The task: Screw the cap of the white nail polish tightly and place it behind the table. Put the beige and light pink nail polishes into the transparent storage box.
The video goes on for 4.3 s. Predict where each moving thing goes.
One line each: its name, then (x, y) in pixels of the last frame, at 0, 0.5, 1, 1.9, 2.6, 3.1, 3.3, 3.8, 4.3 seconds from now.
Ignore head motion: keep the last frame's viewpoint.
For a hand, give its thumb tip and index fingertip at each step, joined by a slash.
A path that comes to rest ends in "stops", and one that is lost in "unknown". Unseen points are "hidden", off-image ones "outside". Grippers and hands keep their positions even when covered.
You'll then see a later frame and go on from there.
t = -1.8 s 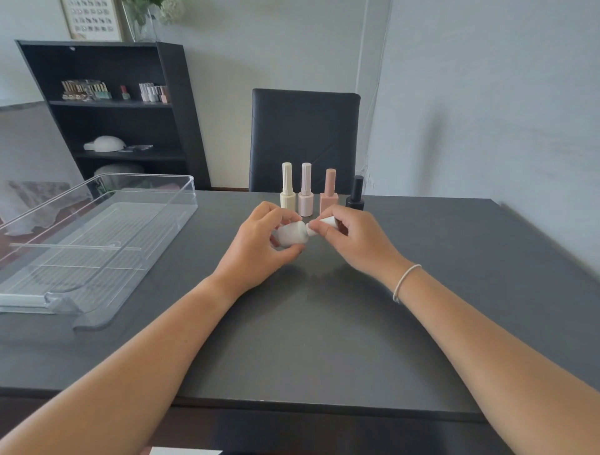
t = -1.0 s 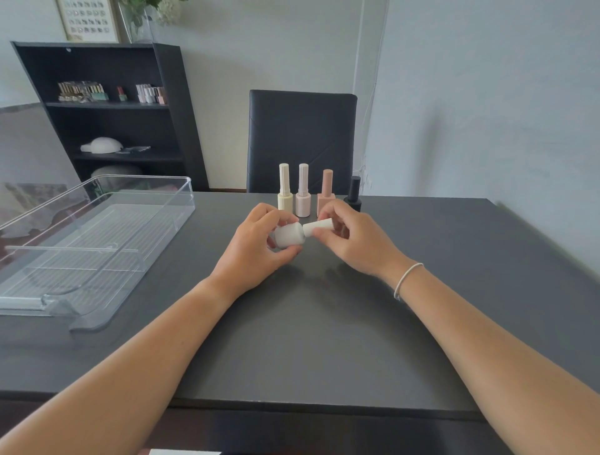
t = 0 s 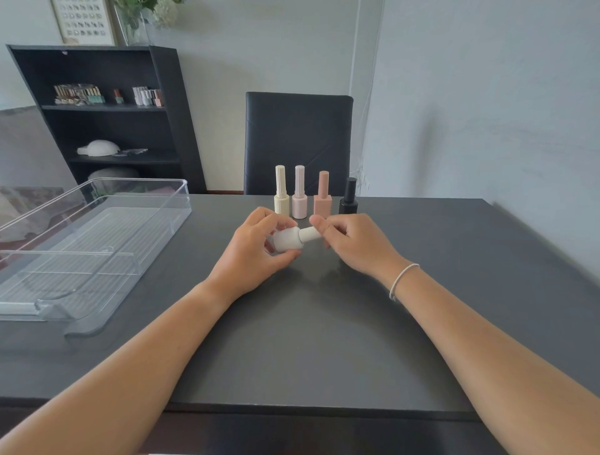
white nail polish bottle: (294, 237) (294, 235) (348, 218) (374, 207) (374, 203) stops
beige nail polish bottle: (281, 194) (281, 194) (281, 194) (281, 194) (281, 194) (277, 188) (276, 188) (180, 145) (89, 181)
light pink nail polish bottle: (299, 196) (299, 196) (299, 196) (299, 196) (299, 196) (295, 190) (294, 190) (219, 154) (117, 171)
left hand: (297, 250)/(296, 228) (297, 250)/(295, 227) (303, 250)/(299, 226) (304, 261)/(303, 248) (277, 183)/(276, 164) (283, 176)/(283, 166) (281, 172)/(281, 167) (187, 122)/(184, 115) (104, 159)/(103, 152)
right hand: (310, 217)/(325, 243) (310, 225)/(327, 244) (344, 189)/(348, 202) (378, 190)/(375, 196) (308, 173)/(306, 159) (298, 165)/(297, 164) (295, 165)/(295, 165) (225, 124)/(226, 125) (128, 139)/(131, 138)

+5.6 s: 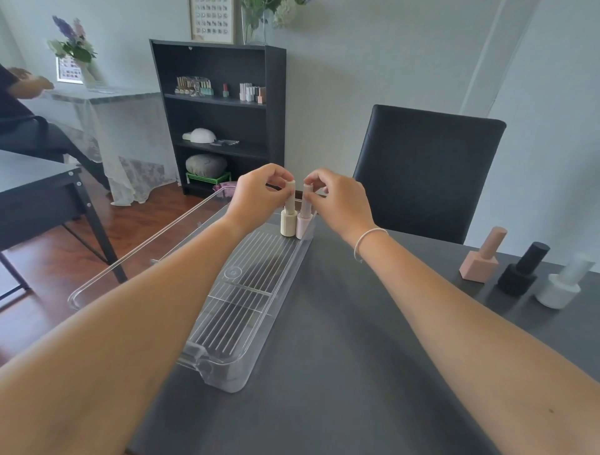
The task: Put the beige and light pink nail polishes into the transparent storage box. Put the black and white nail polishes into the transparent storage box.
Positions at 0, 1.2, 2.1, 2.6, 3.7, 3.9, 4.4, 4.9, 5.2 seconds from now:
white nail polish bottle: (562, 285) (562, 285) (574, 291) (490, 246) (265, 216) (268, 214) stops
black nail polish bottle: (521, 272) (521, 272) (537, 276) (475, 189) (238, 210) (242, 211) (253, 212) stops
left hand: (291, 184)/(291, 178) (546, 240)/(559, 224) (550, 257)/(557, 248) (477, 151)/(493, 135) (237, 187)/(244, 178) (241, 190)/(247, 181) (251, 189)/(257, 179) (250, 185)/(257, 174) (289, 145)/(294, 133)
right hand: (306, 186)/(306, 181) (587, 250)/(595, 232) (579, 268)/(589, 260) (501, 212)/(504, 201) (258, 186)/(259, 185) (262, 183)/(262, 183) (265, 183)/(270, 183) (265, 174)/(266, 165) (337, 167)/(336, 154)

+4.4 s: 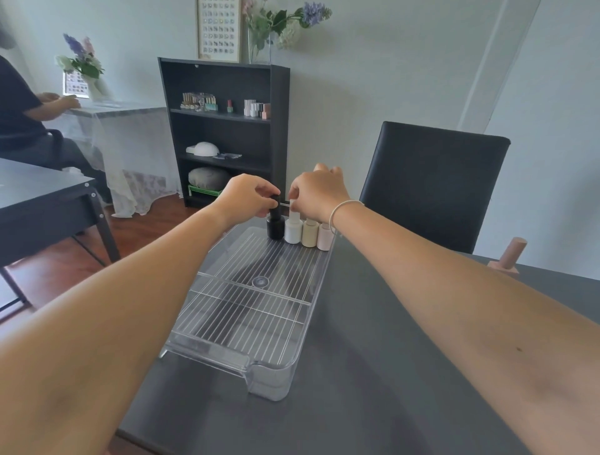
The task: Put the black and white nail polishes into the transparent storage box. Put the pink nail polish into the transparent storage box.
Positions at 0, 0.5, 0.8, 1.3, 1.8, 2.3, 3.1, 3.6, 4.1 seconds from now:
square pink nail polish bottle: (505, 262) (505, 262) (505, 262) (505, 262) (509, 270) (499, 267) (272, 207) (255, 221) (258, 216)
left hand: (273, 200)/(279, 191) (273, 197)/(279, 187) (318, 159)/(321, 147) (507, 228)/(504, 200) (520, 255)/(521, 235) (501, 241)/(509, 232) (273, 174)/(276, 163) (254, 196)/(259, 186) (255, 196)/(262, 188)
right hand: (289, 195)/(292, 194) (291, 186)/(290, 178) (368, 180)/(366, 168) (535, 287)/(537, 264) (532, 305)/(531, 292) (532, 305)/(531, 291) (319, 274)/(313, 246) (307, 289)/(298, 273) (307, 290)/(298, 274)

